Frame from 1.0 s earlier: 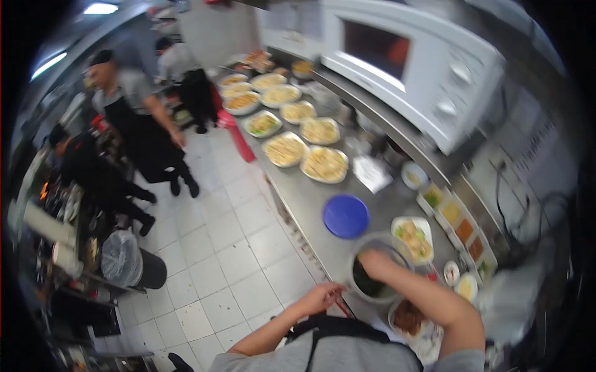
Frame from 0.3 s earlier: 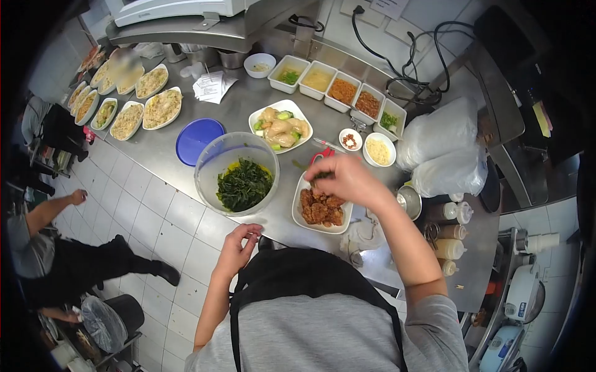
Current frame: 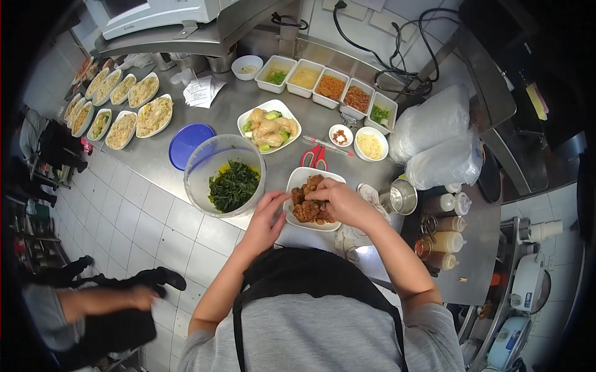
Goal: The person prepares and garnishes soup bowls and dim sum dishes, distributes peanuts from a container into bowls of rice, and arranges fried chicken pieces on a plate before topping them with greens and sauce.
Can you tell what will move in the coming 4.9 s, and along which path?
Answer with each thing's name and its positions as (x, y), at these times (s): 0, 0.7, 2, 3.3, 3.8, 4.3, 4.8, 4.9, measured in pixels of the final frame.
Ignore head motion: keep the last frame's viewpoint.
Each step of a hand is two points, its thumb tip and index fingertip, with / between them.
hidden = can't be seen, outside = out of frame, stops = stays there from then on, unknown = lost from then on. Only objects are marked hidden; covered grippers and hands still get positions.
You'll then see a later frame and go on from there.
white square bowl of fried chicken: (314, 201) (314, 201) (314, 201) (314, 201) (315, 200) (315, 199) (327, 196) (335, 198)
squeeze bottle of brown sauce: (448, 224) (448, 224) (448, 224) (456, 221) (346, 224) (396, 229) (441, 209) (439, 207)
pinch of dark green leaves: (317, 197) (326, 187) (326, 187) (326, 187) (329, 185) (328, 186) (345, 182) (356, 184)
pinch of dark green leaves: hidden hidden (316, 200) (320, 199) (318, 197) (320, 198) (334, 194) (344, 196)
left hand: (284, 214)/(290, 198) (286, 217)/(290, 198) (308, 200)/(309, 192) (283, 212)/(281, 196) (291, 215)/(291, 195) (291, 214)/(296, 195) (298, 208)/(306, 194) (303, 210)/(313, 194)
right hand: (329, 207)/(309, 198) (292, 152)/(286, 148) (327, 204)/(321, 190) (473, 221)/(474, 200) (347, 240)/(352, 219) (385, 233)/(392, 206) (434, 204)/(454, 199) (435, 206)/(457, 202)

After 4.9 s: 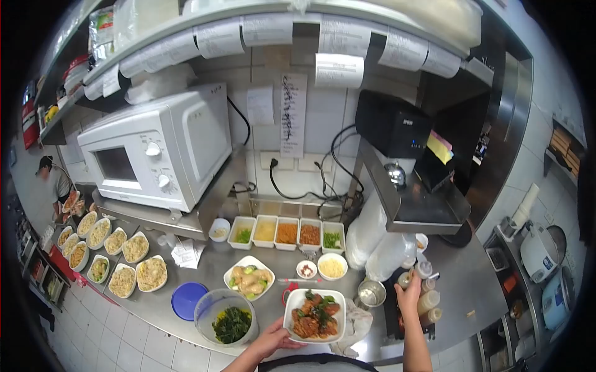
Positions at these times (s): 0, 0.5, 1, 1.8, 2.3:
white square bowl of fried chicken: (315, 316) (370, 330) (477, 289) (476, 269) (476, 269)
squeeze bottle of brown sauce: (405, 283) (422, 290) stops
pinch of dark green leaves: (328, 300) (390, 322) (482, 279) hidden hidden
pinch of dark green leaves: (319, 312) (377, 331) (483, 290) (471, 274) hidden
left hand: (292, 331)/(296, 319) (339, 328)/(346, 317) (421, 314)/(424, 305) (398, 321)/(390, 312) (428, 75)/(416, 67)
right hand: (397, 285)/(413, 271) (405, 315)/(385, 315) (498, 287)/(486, 287) (478, 282)/(472, 276) (502, 269)/(498, 269)

